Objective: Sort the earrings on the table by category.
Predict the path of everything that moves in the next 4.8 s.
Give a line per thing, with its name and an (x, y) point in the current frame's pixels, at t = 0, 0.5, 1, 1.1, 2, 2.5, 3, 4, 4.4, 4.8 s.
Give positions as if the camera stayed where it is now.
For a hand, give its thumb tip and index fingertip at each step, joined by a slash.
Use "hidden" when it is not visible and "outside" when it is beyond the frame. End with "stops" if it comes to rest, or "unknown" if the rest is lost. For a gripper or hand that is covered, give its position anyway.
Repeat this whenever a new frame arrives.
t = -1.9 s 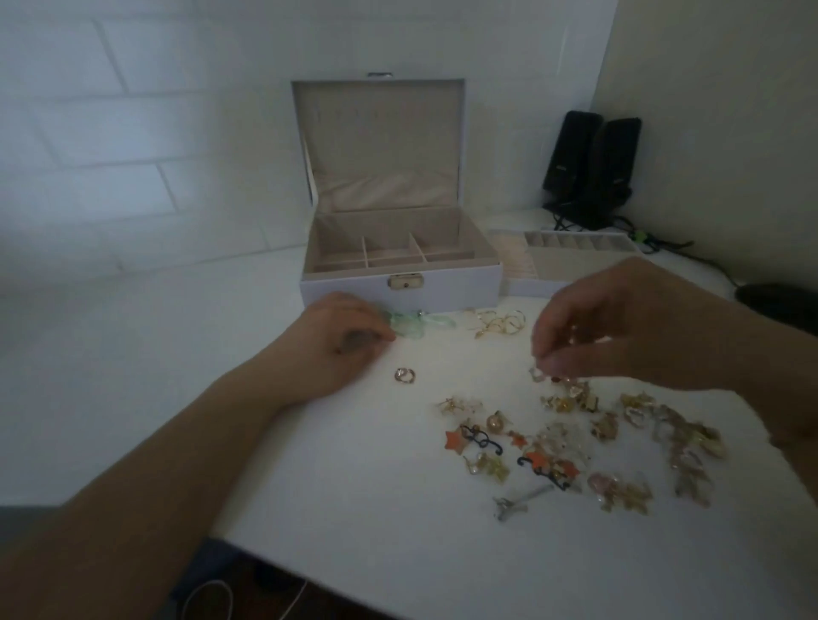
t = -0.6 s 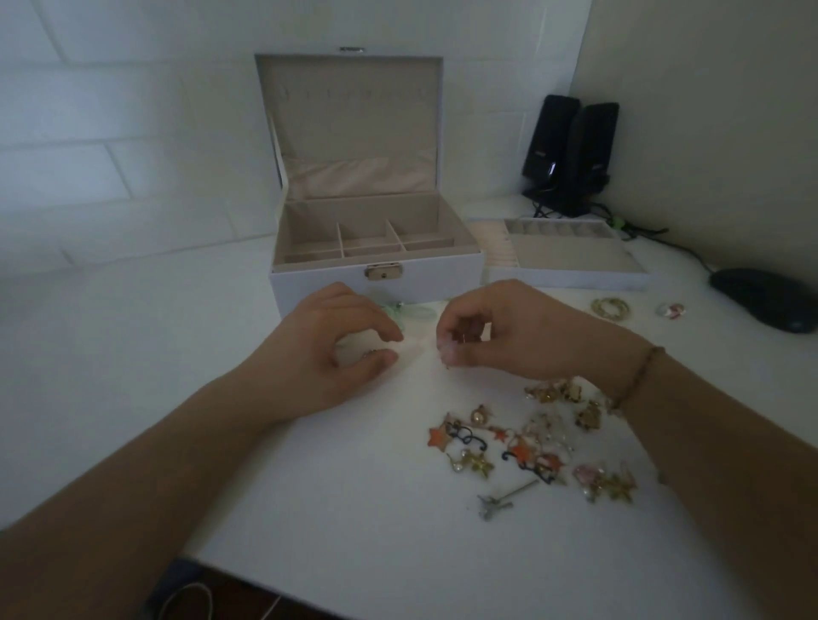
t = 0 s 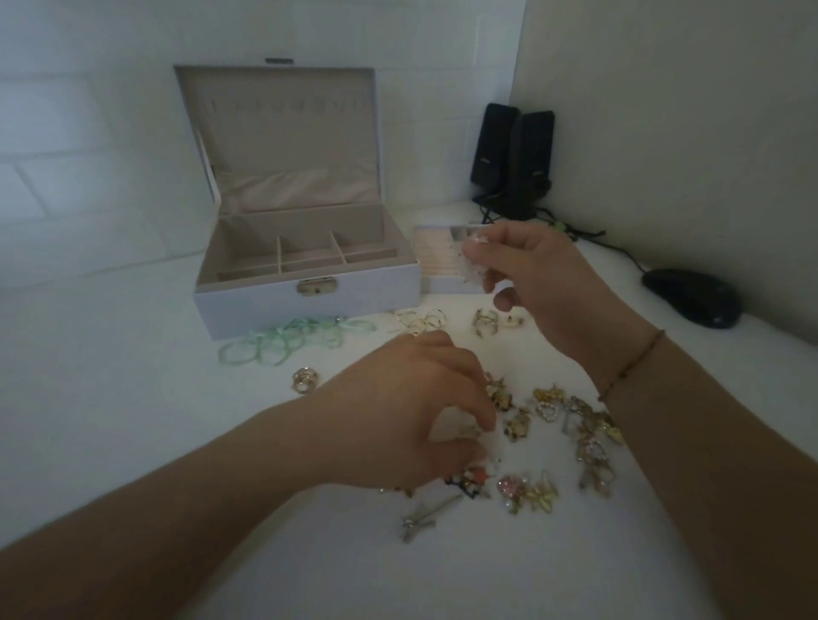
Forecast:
translucent flower earring: (473, 257) (443, 285) (409, 316) (413, 329) hidden hidden hidden hidden hidden hidden
translucent flower earring: (486, 442) (428, 317) (394, 324) (396, 329) hidden hidden hidden hidden hidden hidden
pink pearl earring: (409, 432) (409, 432) (409, 432) (409, 432) (409, 432) (412, 432) (422, 381) (403, 372) hidden hidden
pink pearl earring: hidden (486, 379) (486, 379) (486, 379) (424, 368) (427, 380) hidden hidden hidden hidden
small crystal stud earring: hidden (462, 404) (462, 404) (462, 404) (462, 404) (462, 404) (462, 404) (462, 403) (438, 341) (439, 351)
left hand: (482, 449)/(492, 433) (422, 317)/(418, 317) (391, 319)/(393, 308) (382, 323)/(386, 315) (390, 379)/(400, 361) (422, 434)/(437, 421) (431, 364)/(439, 363) (454, 379)/(442, 363) (452, 355)/(441, 325) (441, 348)/(450, 337)
right hand: (460, 246)/(462, 255) (432, 293)/(436, 293) (407, 326)/(405, 313) (419, 320)/(413, 302) (419, 363)/(422, 359) (450, 293)/(447, 294) (458, 295)/(454, 297) (458, 407)/(451, 406) (437, 341)/(436, 341) (494, 372)/(465, 374)

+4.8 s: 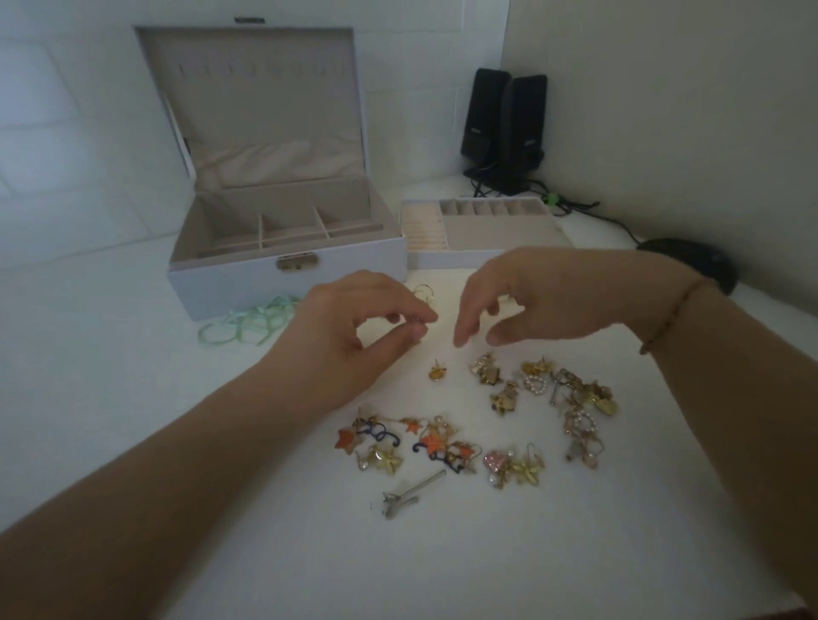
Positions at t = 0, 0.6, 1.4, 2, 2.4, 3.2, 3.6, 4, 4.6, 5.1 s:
small crystal stud earring: (423, 325) hidden hidden hidden (436, 343) (439, 341) (439, 341) (436, 340) (447, 337) (456, 335)
small crystal stud earring: hidden (501, 365) (457, 354) (462, 330) (455, 334) hidden hidden hidden (463, 333) (466, 338)
left hand: (424, 321)/(433, 311) (452, 362)/(461, 357) (435, 340)/(431, 306) (429, 337)/(439, 316) (427, 338)/(440, 332) (438, 338)/(437, 336) (437, 333)/(440, 332) (439, 334)/(436, 332) (435, 328)/(432, 328) (431, 330)/(432, 320)
right hand: (481, 346)/(450, 349) (499, 361)/(468, 355) (461, 359)/(432, 330) (461, 331)/(453, 332) (455, 336)/(447, 334) (445, 338)/(437, 341) (458, 337)/(455, 339) (441, 337)/(435, 340) (462, 326)/(464, 330) (475, 326)/(451, 326)

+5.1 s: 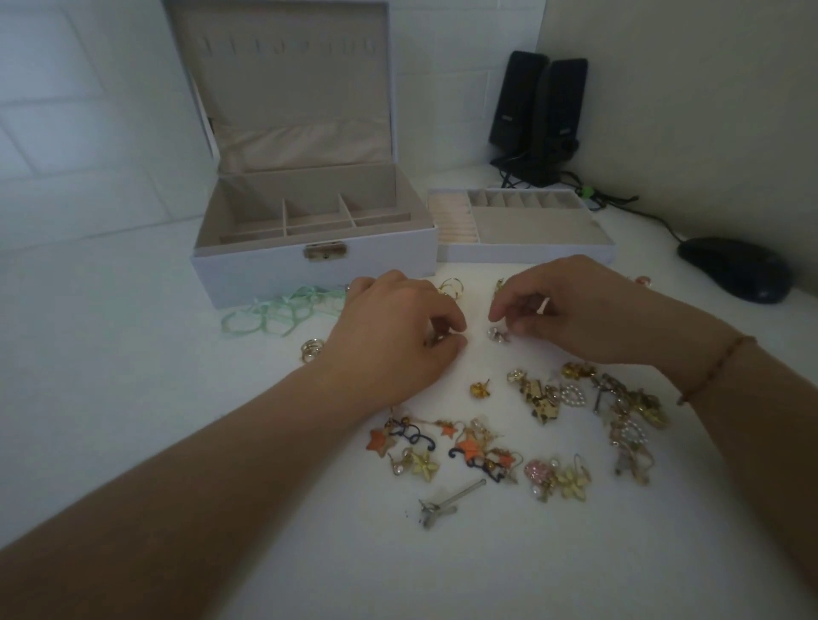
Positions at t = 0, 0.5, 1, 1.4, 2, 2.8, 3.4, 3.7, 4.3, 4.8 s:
small crystal stud earring: (502, 337) (498, 344) (511, 330) (511, 319) (496, 333) (506, 333) stops
gold and white stud earring: (516, 377) (516, 377) (516, 377) (516, 377) (516, 377) (519, 364) (535, 335) stops
gold and white stud earring: hidden hidden hidden hidden hidden hidden (586, 372) (586, 372) (588, 369) (575, 330)
left hand: (465, 327)/(466, 317) (465, 327)/(467, 318) (464, 329)/(466, 320) (472, 345)/(490, 337) (469, 345)/(491, 339) (482, 395)/(493, 381) (479, 370)/(491, 360) (477, 368)/(488, 360) (460, 349)/(473, 345) (464, 353)/(477, 348)
right hand: (511, 325)/(487, 324) (518, 340)/(499, 328) (506, 329)/(504, 329) (505, 314)/(512, 323) (485, 325)/(491, 329) (516, 358)/(506, 362) (549, 308)/(534, 305) (530, 340)/(520, 334) (584, 368)/(572, 355) (573, 326)/(567, 335)

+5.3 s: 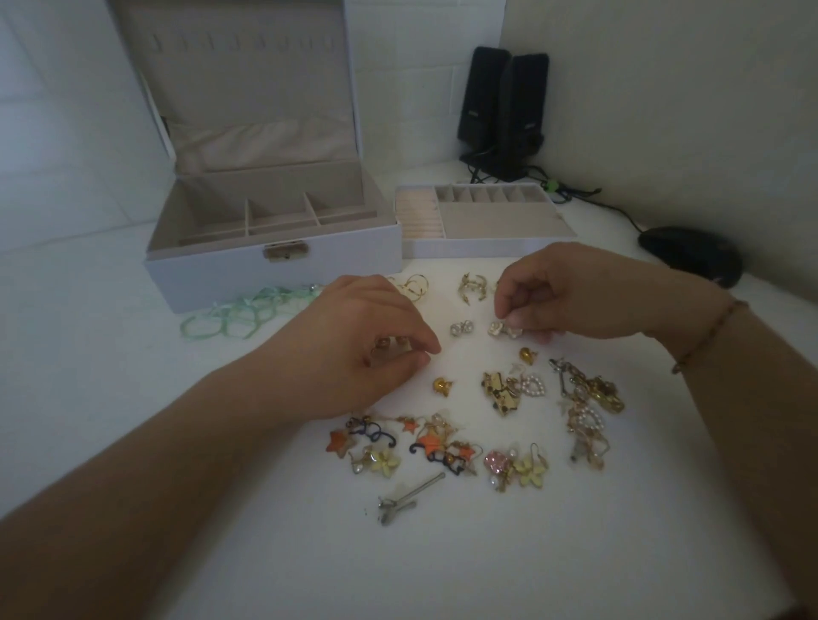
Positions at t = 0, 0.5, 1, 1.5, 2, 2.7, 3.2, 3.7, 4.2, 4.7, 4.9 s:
amber stud earring: (441, 386) (441, 386) (443, 388) (450, 381) (446, 281) (543, 310) (539, 321) (545, 317) (550, 314) (555, 311) (546, 318)
amber stud earring: (527, 355) (527, 355) (542, 314) (531, 327) (531, 327) (531, 326) (531, 326) (545, 317) (547, 315) (547, 315) (533, 321)
left hand: (426, 351)/(441, 346) (445, 373)/(458, 354) (447, 394)/(459, 375) (457, 370)/(459, 372) (442, 280)/(448, 279) (434, 297)/(441, 288) (437, 306)/(446, 298) stops
right hand: (504, 320)/(498, 320) (529, 375)/(514, 359) (541, 310)/(535, 318) (525, 325)/(515, 326) (433, 305)/(433, 275) (544, 311)/(538, 307) (543, 321)/(517, 304) (538, 323)/(539, 313) (563, 280)/(554, 289) (555, 307)/(532, 298) (551, 310)/(521, 302)

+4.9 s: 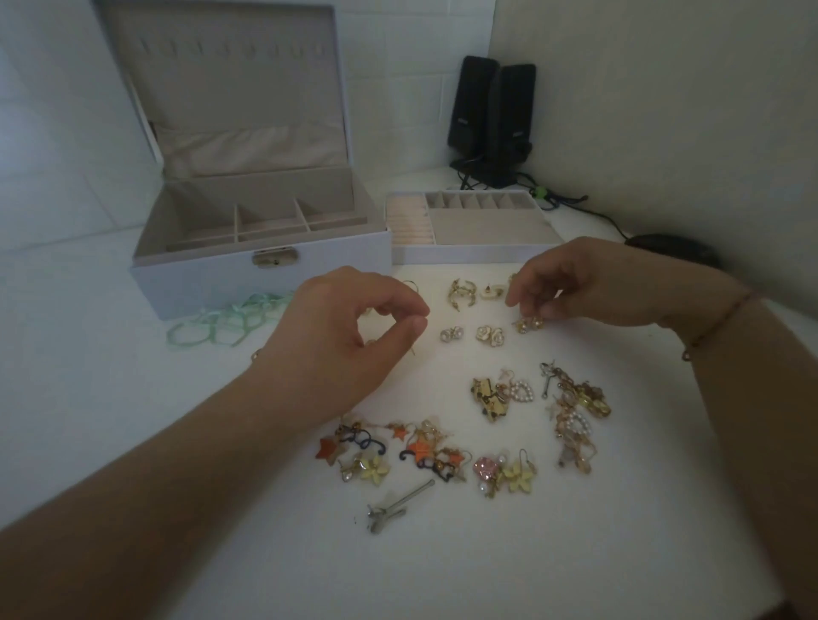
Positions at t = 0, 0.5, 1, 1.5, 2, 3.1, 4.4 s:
silver bar earring: (547, 377) (547, 377) (547, 377) (548, 357) (440, 361) (384, 293) (578, 277)
silver bar earring: (389, 511) (389, 511) (389, 511) (389, 511) (389, 511) (389, 500) (576, 284)
left hand: (421, 313)/(431, 307) (421, 314)/(430, 306) (415, 329)/(421, 323) (412, 336)/(422, 323) (435, 354)/(441, 321) (394, 295)/(402, 315) (408, 311)/(425, 296)
right hand: (539, 316)/(510, 308) (520, 337)/(499, 326) (527, 323)/(526, 320) (527, 339)/(512, 334) (432, 350)/(435, 327) (404, 471)/(403, 469) (580, 292)/(589, 296)

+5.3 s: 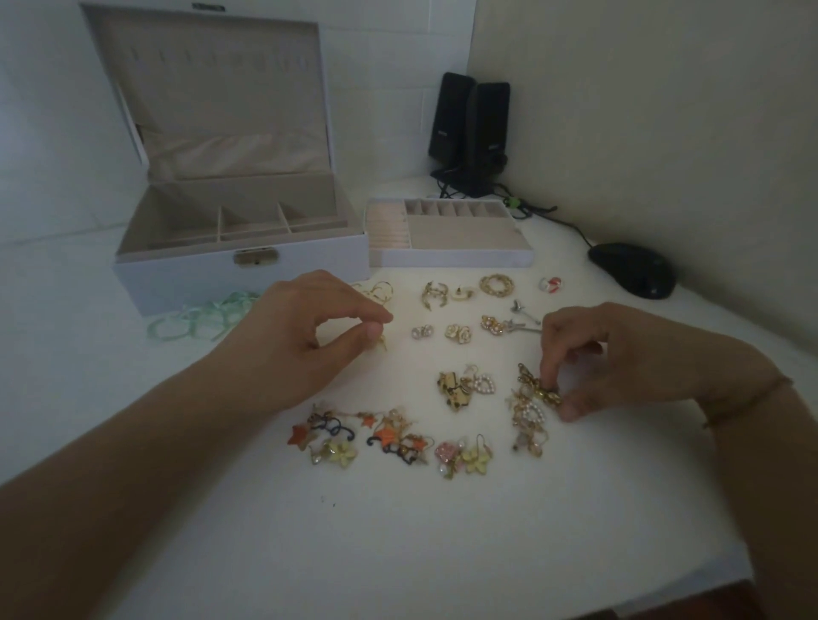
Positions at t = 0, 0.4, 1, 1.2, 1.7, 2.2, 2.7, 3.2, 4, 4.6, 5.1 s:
gold leaf earring: (552, 398) (544, 403) (530, 395) (526, 393) (510, 349) hidden hidden hidden hidden hidden hidden
pearl heart earring: (483, 385) (483, 385) (483, 385) (483, 385) (483, 385) (483, 385) (483, 384) (499, 395) (499, 395) hidden hidden
left hand: (376, 317)/(392, 309) (378, 325)/(394, 318) (387, 354)/(395, 346) (385, 391)/(388, 375) (398, 411)/(411, 384) (403, 405)/(413, 383) (400, 402)/(411, 380) (399, 390)/(407, 374) (386, 434)/(403, 405) (337, 388)/(357, 378) (324, 433)/(330, 421)
right hand: (559, 421)/(547, 394) (556, 391)/(558, 382) (538, 429)/(523, 404) (526, 394)/(526, 395) (515, 334)/(506, 346) (490, 434)/(462, 416) (525, 417)/(477, 380) (551, 386)/(506, 369) (503, 397)/(469, 355) (475, 396)/(449, 366) (482, 385)/(458, 359)

